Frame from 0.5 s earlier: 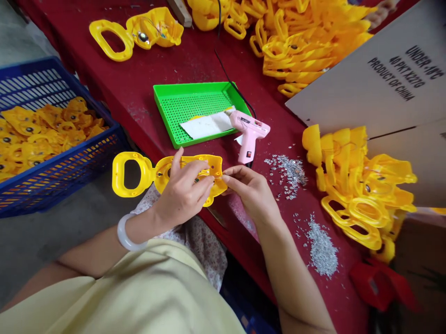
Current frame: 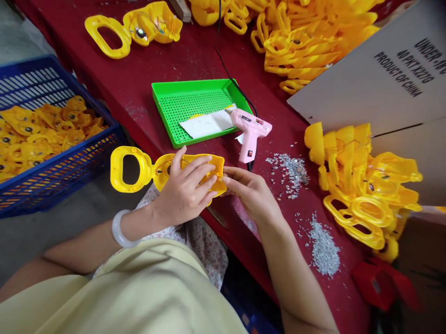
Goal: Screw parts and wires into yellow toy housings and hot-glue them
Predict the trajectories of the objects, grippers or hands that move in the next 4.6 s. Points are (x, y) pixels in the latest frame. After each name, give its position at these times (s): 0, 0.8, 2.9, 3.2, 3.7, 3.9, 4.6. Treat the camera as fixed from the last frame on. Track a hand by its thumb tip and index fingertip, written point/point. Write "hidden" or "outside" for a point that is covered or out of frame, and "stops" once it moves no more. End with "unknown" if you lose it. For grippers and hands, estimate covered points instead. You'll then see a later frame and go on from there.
yellow toy housing: (163, 173) (183, 166) (143, 13) stops
yellow toy housing: hidden hidden hidden (376, 193) (376, 170) (411, 161) (269, 220)
left hand: (215, 189)/(219, 181) (207, 196)/(212, 167) unknown
right hand: (222, 179)/(217, 169) (221, 176)/(219, 169) (358, 182)/(350, 179) (391, 194)/(391, 198) (361, 164)/(361, 170) (401, 171)/(376, 173) (278, 267)/(280, 259)

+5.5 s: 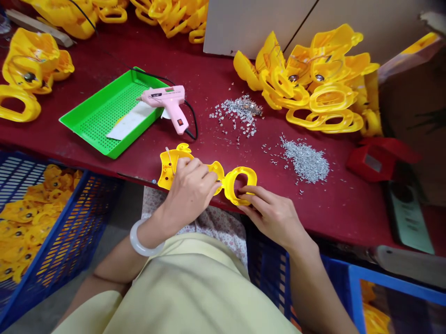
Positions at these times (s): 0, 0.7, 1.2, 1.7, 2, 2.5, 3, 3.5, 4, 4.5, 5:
yellow toy housing: (210, 174) (206, 179) (201, 179) stops
left hand: (220, 181)/(213, 186) (177, 162)/(180, 160) (163, 173)/(167, 172) (174, 185)/(173, 185) (169, 186)/(170, 188) (171, 187)/(172, 188) (173, 185)/(172, 188) (172, 185)/(172, 189) (176, 187)/(172, 185) (194, 192)/(192, 193) (193, 187)/(193, 192)
right hand: (242, 204)/(240, 199) (243, 203)/(240, 198) (241, 199)/(237, 192) (226, 190)/(223, 182) (226, 190)/(223, 183) (228, 191)/(225, 185) (229, 191)/(226, 184) (220, 189)/(217, 187) (218, 195)/(214, 191) (216, 191)/(213, 187) (208, 180)/(207, 179)

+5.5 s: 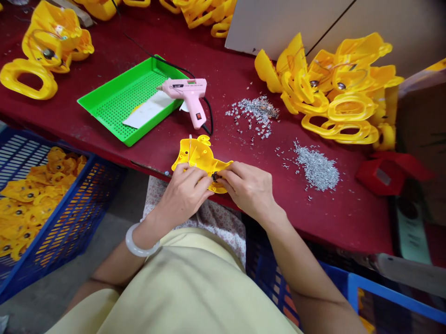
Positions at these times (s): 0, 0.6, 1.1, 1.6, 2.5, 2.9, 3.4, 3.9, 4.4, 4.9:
left hand: (213, 189)/(209, 186) (214, 188)/(209, 185) (213, 186)/(208, 186) (210, 186)/(207, 187) (211, 183)/(208, 185) (210, 183)/(211, 179) (211, 184)/(211, 179) (211, 183)/(211, 180) (203, 179)/(209, 179) (203, 180)/(206, 181)
right hand: (220, 177)/(221, 177) (219, 177)/(219, 172) (218, 176)/(219, 176) (219, 175)/(217, 174) (213, 179)/(214, 181) (215, 180)/(212, 181) (220, 178)/(213, 177) (220, 175)/(220, 173) stops

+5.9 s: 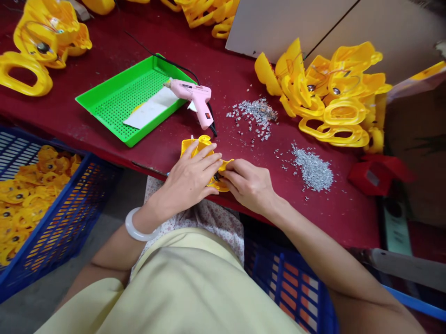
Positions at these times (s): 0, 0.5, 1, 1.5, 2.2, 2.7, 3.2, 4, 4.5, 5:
gray electric screwdriver: (413, 267) (413, 267) (413, 267) (413, 267) (413, 267) (413, 267) (413, 267) (413, 267) (413, 267) outside
right hand: (223, 176)/(222, 178) (223, 177)/(225, 179) (222, 177)/(221, 177) (227, 172)/(224, 172) (225, 172)/(227, 177) (226, 171)/(224, 171) (230, 183)/(225, 183) (225, 184)/(219, 183) unknown

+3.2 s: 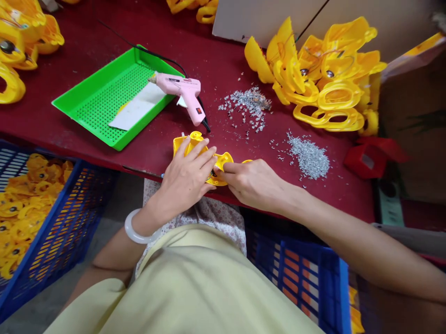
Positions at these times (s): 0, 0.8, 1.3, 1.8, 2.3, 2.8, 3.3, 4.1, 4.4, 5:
yellow toy housing: (217, 168) (216, 169) (215, 169) (210, 165) (217, 167) (226, 165) (223, 169) stops
gray electric screwdriver: (415, 239) (415, 239) (415, 239) outside hidden outside hidden hidden hidden hidden
left hand: (214, 181)/(220, 160) (213, 179)/(220, 161) (215, 185)/(220, 160) (217, 183)/(223, 159) (227, 185)/(234, 161) (233, 186)/(247, 171) (278, 214)/(274, 210) (252, 209)/(250, 210) (248, 203)/(244, 202) (282, 160)/(279, 165)

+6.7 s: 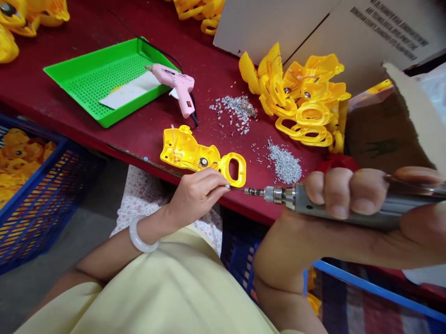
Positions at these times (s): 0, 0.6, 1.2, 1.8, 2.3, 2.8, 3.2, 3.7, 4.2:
yellow toy housing: (203, 160) (203, 160) (203, 160) (217, 163) (218, 163) (218, 163) (228, 162) stops
gray electric screwdriver: (373, 204) (355, 206) (339, 197) (311, 146) (297, 140) (313, 123) (390, 205) (390, 226) (369, 215)
left hand: (228, 187)/(229, 189) (225, 184)/(221, 191) (224, 184)/(225, 169) (217, 172)/(226, 147) (219, 172)/(227, 149) (219, 170)/(223, 147) (230, 157)/(234, 141) (219, 116)/(221, 121) (221, 177)/(224, 183)
right hand: (432, 216)/(432, 182) (382, 212)/(399, 185) (360, 197)/(370, 177) (285, 131)/(292, 126) (274, 129)/(281, 126) (255, 122)/(262, 121) (364, 198)/(411, 173) (354, 235)/(340, 193) (381, 223)/(380, 199)

